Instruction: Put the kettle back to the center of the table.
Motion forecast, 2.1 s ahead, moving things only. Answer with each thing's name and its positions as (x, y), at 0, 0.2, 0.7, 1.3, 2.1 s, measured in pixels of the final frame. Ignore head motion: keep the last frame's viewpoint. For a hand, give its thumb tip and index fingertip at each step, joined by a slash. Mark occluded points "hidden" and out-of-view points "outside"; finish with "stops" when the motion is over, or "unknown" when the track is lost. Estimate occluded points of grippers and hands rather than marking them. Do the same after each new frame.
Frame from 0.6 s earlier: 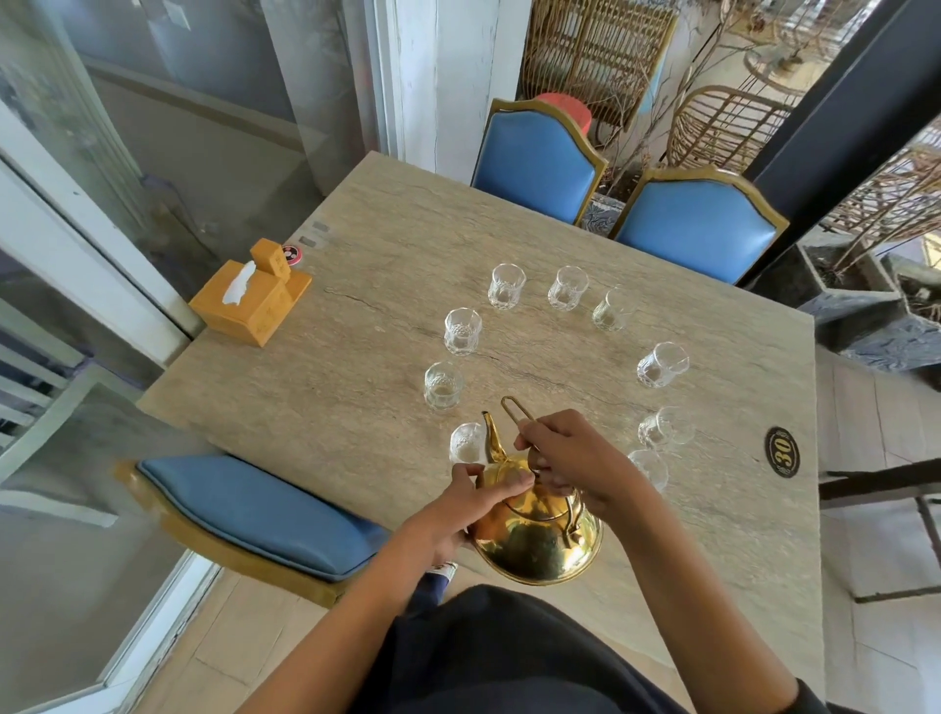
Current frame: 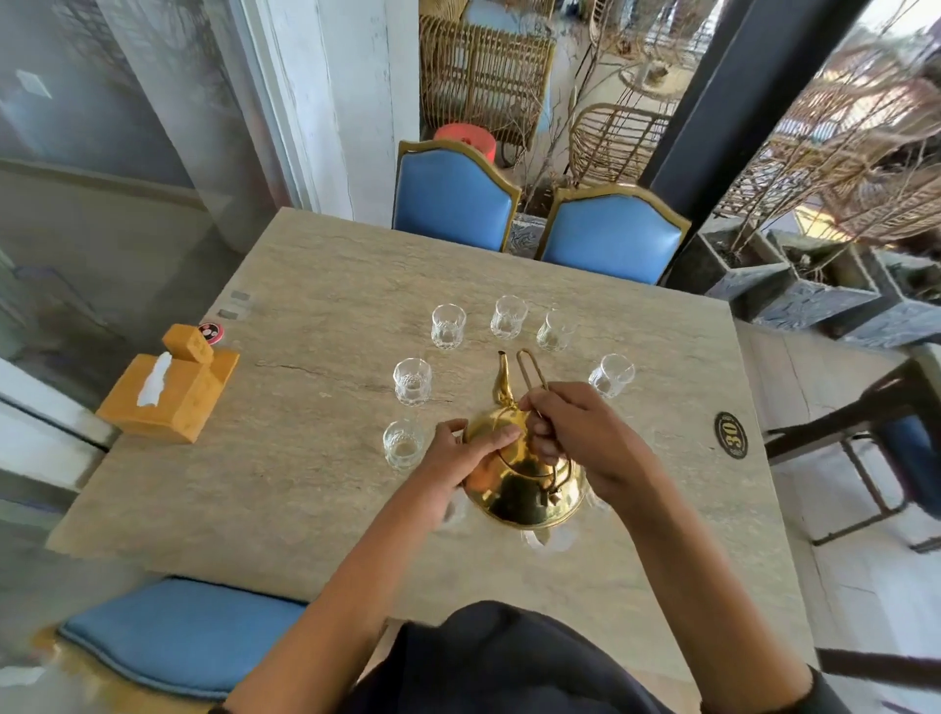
gold metal kettle: (522, 471) (523, 453) (521, 430) (515, 409) (513, 404)
left hand: (528, 431)/(476, 423) (524, 413)/(479, 412) (514, 405)/(484, 417) (513, 393)/(492, 410) (510, 393)/(496, 401)
right hand: (531, 397)/(522, 416) (539, 386)/(523, 397) (532, 382)/(519, 392) (529, 377)/(516, 384) (530, 373)/(516, 382)

